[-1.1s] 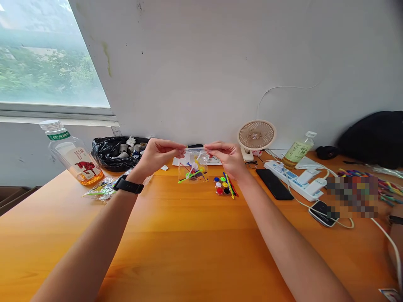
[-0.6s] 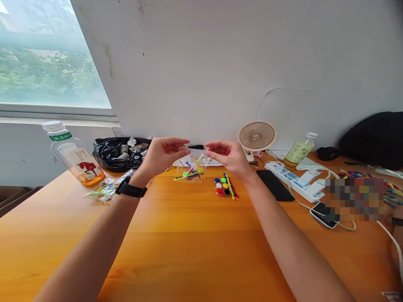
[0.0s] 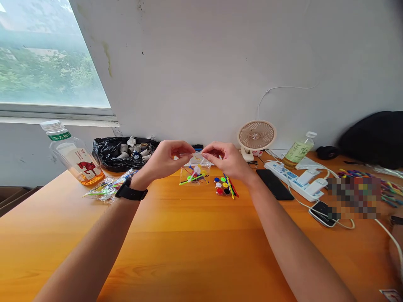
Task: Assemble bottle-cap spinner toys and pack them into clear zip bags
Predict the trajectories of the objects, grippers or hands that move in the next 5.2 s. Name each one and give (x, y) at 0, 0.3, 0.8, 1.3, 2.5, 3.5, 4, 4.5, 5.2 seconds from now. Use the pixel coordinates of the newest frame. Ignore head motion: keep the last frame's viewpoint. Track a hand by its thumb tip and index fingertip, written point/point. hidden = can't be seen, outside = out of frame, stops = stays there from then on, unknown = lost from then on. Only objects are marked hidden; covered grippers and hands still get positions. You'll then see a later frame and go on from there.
clear zip bag of spinner toys: (195, 171) (192, 176) (174, 174) (132, 180) (131, 176) stops
green bottle cap: (223, 179) (223, 179) (223, 179) (223, 179) (185, 199) (198, 204) stops
white bottle cap: (219, 185) (219, 185) (219, 185) (219, 185) (196, 196) hidden hidden hidden hidden
red bottle cap: (219, 190) (219, 190) (219, 190) (219, 190) (202, 202) (206, 203) stops
green plastic stick: (230, 186) (230, 186) (230, 186) (230, 186) (214, 194) (207, 192) (204, 185) (212, 187) (209, 189)
yellow plastic stick: (231, 190) (231, 190) (231, 190) (231, 190) (220, 196) (227, 193) (233, 191) stops
left hand: (195, 157)/(196, 155) (197, 159)/(194, 162) (175, 159)/(171, 161) (144, 171)/(144, 171) (199, 198)/(204, 189) (202, 193)/(205, 189) (197, 190)/(197, 190) (203, 191)/(207, 188) (206, 191)/(208, 193)
right hand: (202, 154)/(201, 156) (201, 158)/(204, 162) (203, 158)/(212, 164) (230, 176)/(231, 174) (218, 195)/(204, 189) (213, 199)/(210, 194) (209, 188)/(207, 187) (215, 190)/(214, 187) (216, 190)/(212, 188)

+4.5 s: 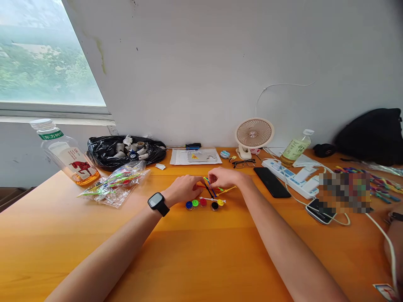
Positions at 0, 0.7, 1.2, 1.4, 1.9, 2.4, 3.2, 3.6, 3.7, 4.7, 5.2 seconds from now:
blue plastic stick: (210, 189) (210, 191) (216, 185) (215, 185) (201, 187) (203, 184) stops
green plastic stick: (209, 185) (206, 187) (209, 187) (209, 187) (201, 188) (201, 189) (202, 188) (202, 184) (210, 179) (217, 190) (217, 190)
left hand: (201, 190)/(205, 186) (203, 190)/(205, 192) (186, 183)/(186, 184) (187, 185)/(186, 185) (191, 184)/(189, 185) (191, 183)/(189, 185) (190, 181)/(189, 182) (190, 181)/(189, 183) (191, 181)/(190, 183) (202, 192)/(201, 193) (188, 179)/(186, 180)
right hand: (212, 189)/(212, 185) (213, 188)/(210, 187) (217, 186)/(217, 185) (216, 187)/(216, 186) (205, 188)/(205, 187) (205, 186)/(204, 185) (204, 187)/(203, 187) (206, 185)/(206, 185) (211, 180)/(211, 181) (219, 187)/(218, 186) (219, 187)/(218, 186)

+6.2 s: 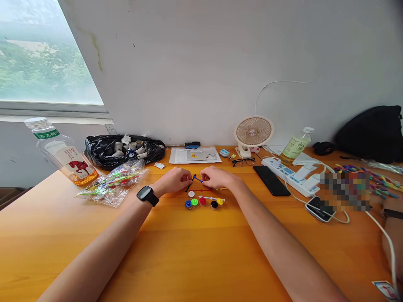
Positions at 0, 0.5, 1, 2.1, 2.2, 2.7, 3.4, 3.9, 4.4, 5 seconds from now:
blue plastic stick: (201, 181) (200, 181) (206, 177) (210, 179) (210, 180) (211, 178) (204, 184) (202, 183) (208, 179) (213, 171)
right hand: (205, 184)/(205, 183) (204, 184)/(203, 184) (212, 181)/(210, 179) (210, 180)/(215, 179) (209, 180)/(213, 178) (214, 178)/(211, 181) (205, 189)/(204, 191) (203, 188)/(201, 191) (205, 180)/(205, 184) (214, 172)/(213, 173)

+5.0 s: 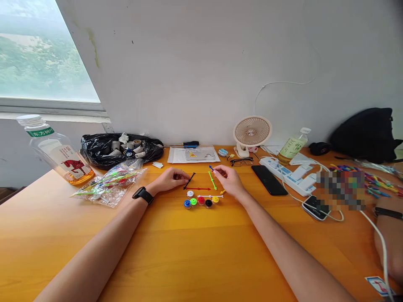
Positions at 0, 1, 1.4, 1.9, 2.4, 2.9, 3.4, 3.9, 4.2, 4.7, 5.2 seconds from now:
blue plastic stick: (213, 170) (220, 181) (215, 182) (213, 180) (211, 180) (210, 181) (210, 180) (209, 180) (208, 180) (207, 180) (205, 180)
green plastic stick: (212, 180) (219, 176) (226, 176) stops
right hand: (212, 171)/(211, 173) (217, 173)/(215, 172) (217, 178)/(214, 178) (213, 178)/(209, 180) (212, 179)/(208, 180) (211, 178)/(208, 179) (210, 178)/(207, 179) (209, 179)/(206, 180) stops

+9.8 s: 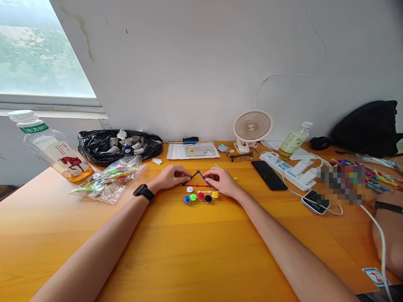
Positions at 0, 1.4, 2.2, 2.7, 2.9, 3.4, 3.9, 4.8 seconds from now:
blue bottle cap: (187, 199) (187, 199) (188, 202) (192, 208) (192, 201) (192, 184) (193, 169) (197, 171)
white bottle cap: (190, 190) (190, 190) (191, 192) (195, 197) stops
blue plastic stick: (205, 179) (205, 179) (205, 179) (203, 178) (207, 180) (215, 169) (203, 167) (204, 173)
left hand: (191, 178)/(191, 177) (189, 175)/(189, 173) (189, 196)/(194, 193) (197, 204)/(191, 194) (196, 217)/(192, 206) (192, 191)/(188, 186) (196, 177)/(195, 169) (199, 177)/(203, 173)
right hand: (206, 179)/(202, 178) (208, 173)/(207, 175) (211, 173)/(211, 176) (207, 180)/(204, 182) (209, 178)/(209, 180) (212, 167)/(213, 165) (206, 167)/(202, 168) (202, 175)/(199, 173)

